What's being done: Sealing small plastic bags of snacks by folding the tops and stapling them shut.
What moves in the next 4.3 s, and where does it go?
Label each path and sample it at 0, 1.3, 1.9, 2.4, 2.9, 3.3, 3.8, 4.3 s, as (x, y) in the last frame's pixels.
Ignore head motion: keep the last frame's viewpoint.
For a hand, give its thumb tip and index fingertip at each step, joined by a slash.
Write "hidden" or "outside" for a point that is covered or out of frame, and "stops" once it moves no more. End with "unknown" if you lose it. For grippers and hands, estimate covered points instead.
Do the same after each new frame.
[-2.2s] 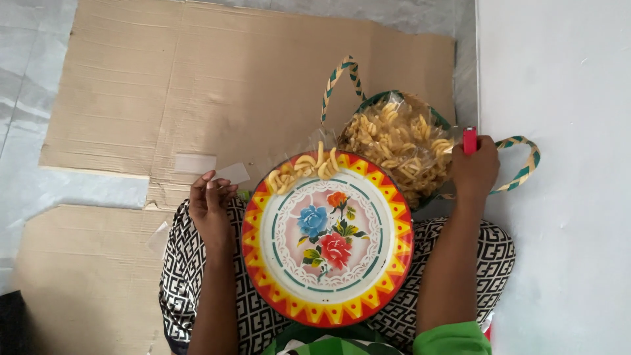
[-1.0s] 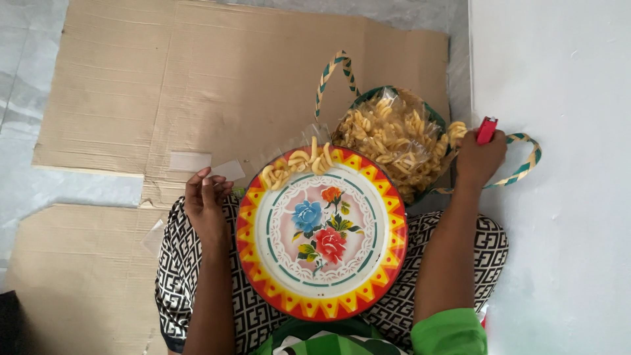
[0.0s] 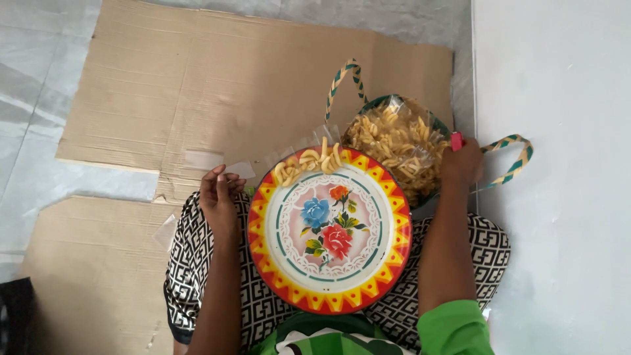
red stapler: (456, 141) (474, 149) (473, 136) (407, 180) (399, 183) (404, 180) (396, 185) (397, 184)
small clear snack bag: (286, 171) (289, 172) (295, 178) (347, 212) (350, 211) (350, 213) (339, 214) (341, 214)
left hand: (219, 177)/(222, 167) (280, 175)/(276, 165) (282, 174)/(282, 173) (338, 208)/(341, 203) (348, 212)/(349, 204) (362, 221)/(352, 194) (356, 215)/(356, 206) (358, 217)/(356, 207)
right hand: (451, 150)/(463, 145) (499, 142)/(479, 128) (487, 139)/(481, 121) (410, 204)/(409, 154) (398, 206)/(402, 161) (397, 202)/(408, 165) (392, 204)/(402, 168) (391, 203)/(398, 168)

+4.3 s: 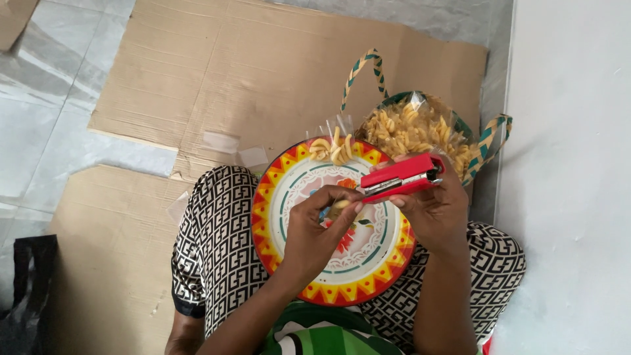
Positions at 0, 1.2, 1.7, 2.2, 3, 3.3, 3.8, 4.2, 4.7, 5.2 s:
red stapler: (402, 177) (369, 198) (380, 187) (394, 174) (392, 173) (390, 170) (382, 174) (380, 176) (353, 189) (352, 184)
small clear snack bag: (343, 205) (334, 213) (337, 206) (353, 201) (349, 207) (353, 206) (354, 208) (357, 208) (351, 206) (345, 203)
left hand: (359, 208)/(359, 199) (355, 214)/(347, 188) (358, 212)/(351, 186) (345, 195)/(350, 190) (345, 197)/(341, 189) (347, 203)/(341, 194) (351, 208)/(343, 196) (352, 206)/(342, 194) (342, 209)/(333, 184) (342, 208)/(336, 187)
right hand: (395, 196)/(405, 162) (363, 212)/(363, 182) (374, 202)/(376, 175) (388, 190)/(394, 162) (386, 191)/(398, 149) (382, 187)/(395, 148) (377, 195)/(386, 162) (375, 196)/(384, 165) (345, 205)/(349, 173) (348, 198)/(348, 173)

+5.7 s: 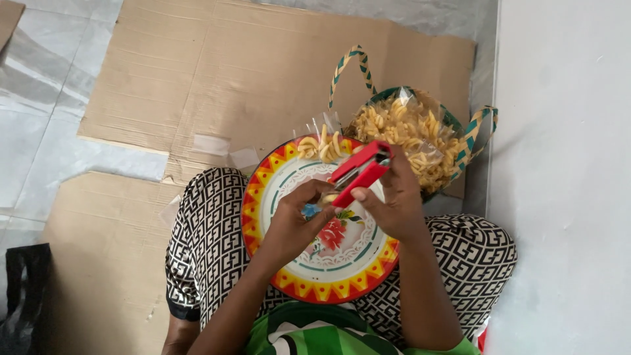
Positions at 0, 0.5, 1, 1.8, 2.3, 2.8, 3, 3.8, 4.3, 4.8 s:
red stapler: (361, 173) (367, 171) (460, 142) (432, 133) (422, 139) (429, 144) (436, 141) (385, 166) (373, 168) (379, 166)
small clear snack bag: (329, 198) (322, 191) (409, 132) hidden hidden hidden hidden hidden hidden hidden
small clear snack bag: (307, 145) (307, 145) (307, 145) (307, 145) (307, 145) (307, 145) (307, 145) (318, 166) (335, 185) (336, 184)
left hand: (339, 211)/(337, 194) (326, 201)/(326, 188) (253, 166)/(256, 150) (224, 170)/(227, 160) (226, 170)/(228, 159) (236, 162)/(240, 152) (266, 148)/(270, 139) (303, 164)/(307, 158) (326, 180)/(331, 171) (318, 175)/(324, 162)
right hand: (359, 189)/(367, 150) (342, 186)/(344, 168) (430, 136)/(436, 134) (426, 134)/(438, 127) (417, 143)/(425, 139) (422, 147)/(434, 139) (425, 146)/(439, 137) (355, 171)/(357, 152) (348, 172)/(348, 168) (350, 164)/(354, 165)

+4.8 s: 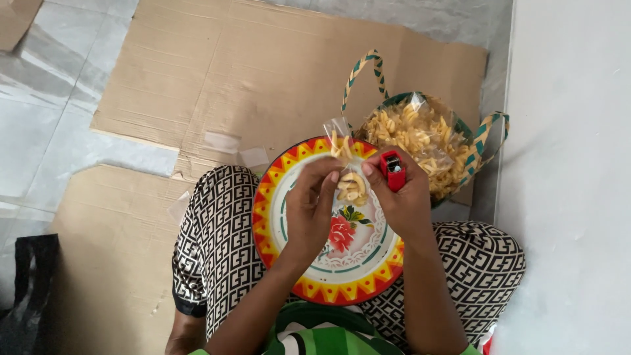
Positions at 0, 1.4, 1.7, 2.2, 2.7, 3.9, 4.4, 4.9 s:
red stapler: (393, 171) (430, 150) (436, 163) (426, 181) (424, 181) (366, 199) (403, 160) (396, 157)
small clear snack bag: (351, 186) (351, 199) (356, 207) (367, 214) (368, 221) (335, 208) (344, 192) (321, 171)
left hand: (333, 177)/(340, 164) (348, 194)/(354, 181) (353, 209)/(359, 194) (365, 222)/(369, 208) (367, 221)/(374, 210) (357, 211)/(349, 187) (344, 197)/(342, 176) (333, 188)/(323, 151)
right hand: (365, 167)/(368, 168) (460, 149)/(436, 132) (436, 182)/(455, 132) (414, 202)/(442, 159) (414, 203)/(443, 160) (353, 212)/(366, 180) (412, 172)/(417, 145) (426, 155)/(411, 142)

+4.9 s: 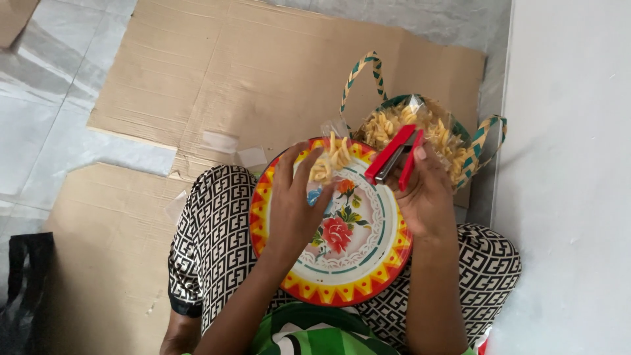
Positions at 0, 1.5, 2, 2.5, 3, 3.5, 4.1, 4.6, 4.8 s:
red stapler: (396, 156) (371, 182) (397, 186) (411, 184) (377, 175) (356, 233) (457, 191) (483, 167) (485, 169)
small green staple box: hidden hidden hidden hidden hidden hidden (259, 176) (259, 176) (268, 165)
left hand: (334, 185)/(324, 148) (346, 188)/(348, 169) (348, 190)/(351, 171) (337, 191)/(340, 176) (302, 179)/(306, 162) (316, 191)/(322, 172) (237, 158)/(241, 147) (273, 175)/(270, 169) (267, 164)/(268, 162)
right hand: (426, 154)/(411, 141) (371, 181)/(368, 169) (400, 181)/(400, 166) (494, 173)/(476, 159) (528, 158)/(485, 131) (351, 223)/(331, 237) (472, 180)/(440, 182) (502, 156)/(478, 147) (505, 158)/(482, 147)

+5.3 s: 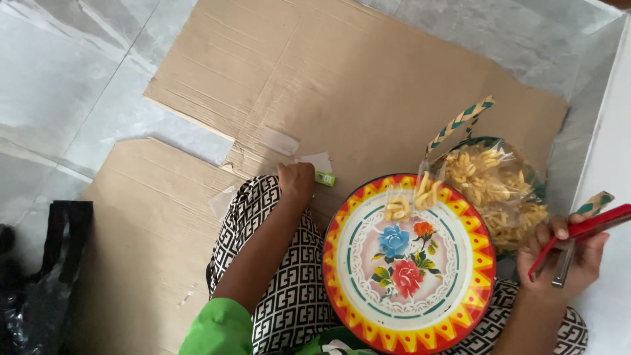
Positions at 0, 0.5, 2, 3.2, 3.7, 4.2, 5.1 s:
red stapler: (574, 242) (570, 238) (572, 228) (557, 216) (563, 214) (518, 228) (520, 233)
strip of staples: (309, 197) (309, 197) hidden hidden (300, 192) (501, 248) (512, 277)
left hand: (304, 179)/(300, 180) (292, 172)/(290, 165) (349, 179)/(355, 169) (328, 199)/(320, 195) (300, 193)/(301, 183) (476, 240)/(488, 212) (480, 261)/(492, 253)
right hand: (603, 236)/(576, 218) (599, 240)/(566, 217) (597, 216)/(567, 199) (578, 210)/(551, 193) (585, 212)/(548, 191) (543, 233)/(520, 207) (545, 237)/(521, 210)

